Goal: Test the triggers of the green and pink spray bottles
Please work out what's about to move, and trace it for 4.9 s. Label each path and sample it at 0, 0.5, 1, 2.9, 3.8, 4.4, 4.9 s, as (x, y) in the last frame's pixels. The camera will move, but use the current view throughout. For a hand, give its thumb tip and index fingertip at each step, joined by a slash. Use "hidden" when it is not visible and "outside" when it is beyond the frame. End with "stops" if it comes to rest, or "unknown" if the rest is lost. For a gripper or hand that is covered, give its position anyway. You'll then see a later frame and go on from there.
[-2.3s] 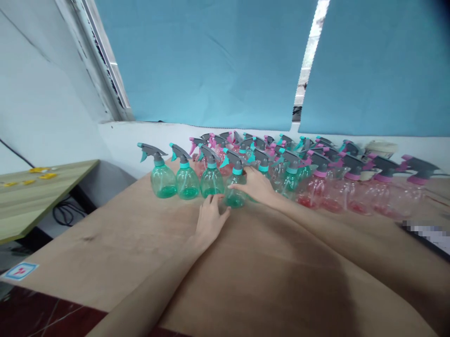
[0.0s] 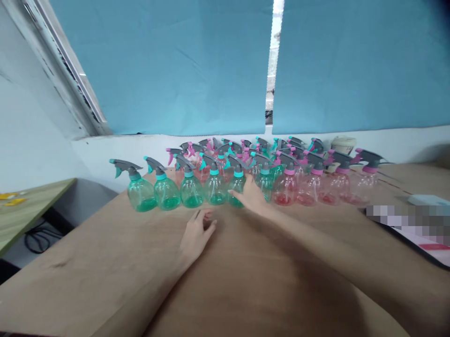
green spray bottle: (237, 187) (252, 214) (345, 230) (338, 195) (339, 197) stops
left hand: (213, 222)/(213, 214) (250, 236)/(237, 203) (327, 267)/(305, 217) (285, 237)/(283, 220) stops
right hand: (232, 190)/(245, 176) (246, 223)/(255, 200) (313, 223)/(305, 199) (317, 199)/(312, 195) unknown

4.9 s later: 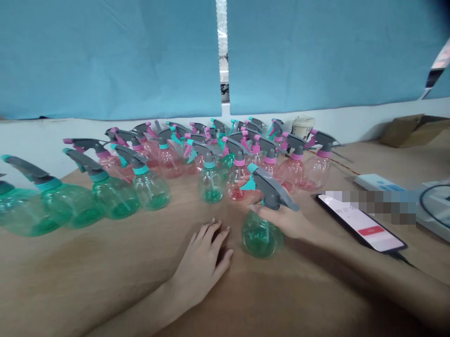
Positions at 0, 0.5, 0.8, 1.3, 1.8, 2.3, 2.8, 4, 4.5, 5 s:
right hand: (254, 207)/(252, 202) (258, 210)/(250, 209) (260, 210)/(256, 214) (258, 210)/(255, 208) (255, 208)/(248, 176) (253, 205)/(247, 182) (254, 206)/(247, 181) (253, 206)/(248, 183) (261, 210)/(253, 204) unknown

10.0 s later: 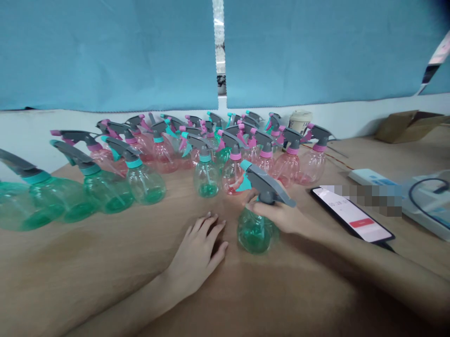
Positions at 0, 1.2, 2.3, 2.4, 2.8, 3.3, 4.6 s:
green spray bottle: (257, 223) (252, 223) (174, 188) (174, 187) (175, 183) (175, 180) (176, 176)
green spray bottle: (206, 174) (206, 174) (206, 174) (206, 174) (206, 174) (200, 178) (211, 208)
left hand: (225, 242)/(227, 224) (226, 246)/(227, 222) (179, 199)/(159, 182) (178, 199)/(157, 181) (174, 202)/(157, 181) (175, 202)/(161, 180) (212, 230)/(197, 198)
right hand: (252, 205)/(244, 193) (240, 201)/(238, 177) (156, 189)/(169, 167) (156, 186)/(170, 166) (165, 178)/(176, 160) (179, 182)/(182, 167) (196, 225)/(215, 196)

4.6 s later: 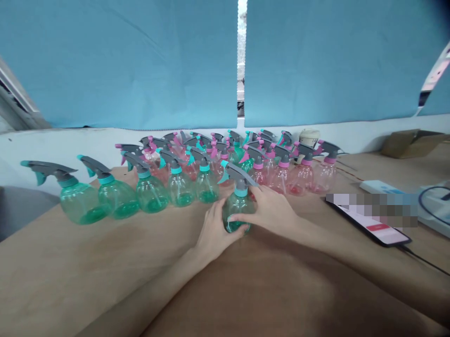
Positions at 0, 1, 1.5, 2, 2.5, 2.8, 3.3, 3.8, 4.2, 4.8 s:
green spray bottle: (239, 208) (278, 218) (278, 216) (275, 206) (273, 207) (274, 207) (275, 207) stops
left hand: (242, 226)/(228, 198) (258, 250)/(255, 216) (256, 245)/(255, 218) (257, 245)/(258, 223) stops
right hand: (234, 216)/(244, 195) (271, 193)/(263, 184) (271, 190)/(269, 191) (269, 183)/(260, 167) (269, 187)/(259, 169) (270, 187)/(260, 168) (271, 187)/(261, 176) (275, 188)/(273, 184) (274, 188)/(266, 178) (275, 188)/(264, 174)

